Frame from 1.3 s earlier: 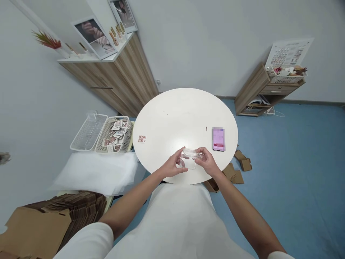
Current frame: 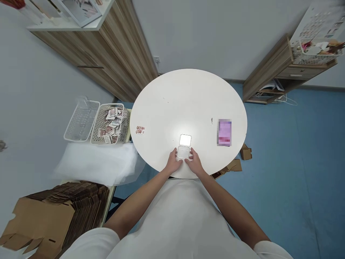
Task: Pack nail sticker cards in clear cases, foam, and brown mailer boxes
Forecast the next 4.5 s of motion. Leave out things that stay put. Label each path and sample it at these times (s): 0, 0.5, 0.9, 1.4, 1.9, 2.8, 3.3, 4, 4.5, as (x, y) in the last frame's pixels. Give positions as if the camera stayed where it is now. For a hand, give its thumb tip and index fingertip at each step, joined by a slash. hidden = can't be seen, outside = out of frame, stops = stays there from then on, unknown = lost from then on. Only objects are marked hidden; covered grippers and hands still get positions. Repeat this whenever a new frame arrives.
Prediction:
white card with red nail stickers: (140, 130) (140, 130) (140, 130) (140, 131) (142, 130) (178, 150) (184, 149) stops
left hand: (182, 160)/(176, 148) (179, 161)/(176, 149) (144, 150)/(145, 145) (137, 136)/(136, 126) (138, 134)/(139, 126) (174, 155)/(176, 144) (181, 154)/(182, 143) (180, 152)/(179, 147) (183, 150)/(181, 151)
right hand: (186, 159)/(192, 147) (188, 158)/(193, 147) (173, 155)/(171, 147) (146, 137)/(149, 128) (144, 135)/(146, 127) (183, 157)/(184, 144) (189, 155)/(189, 144) (189, 151)/(190, 144) (190, 150)/(192, 145)

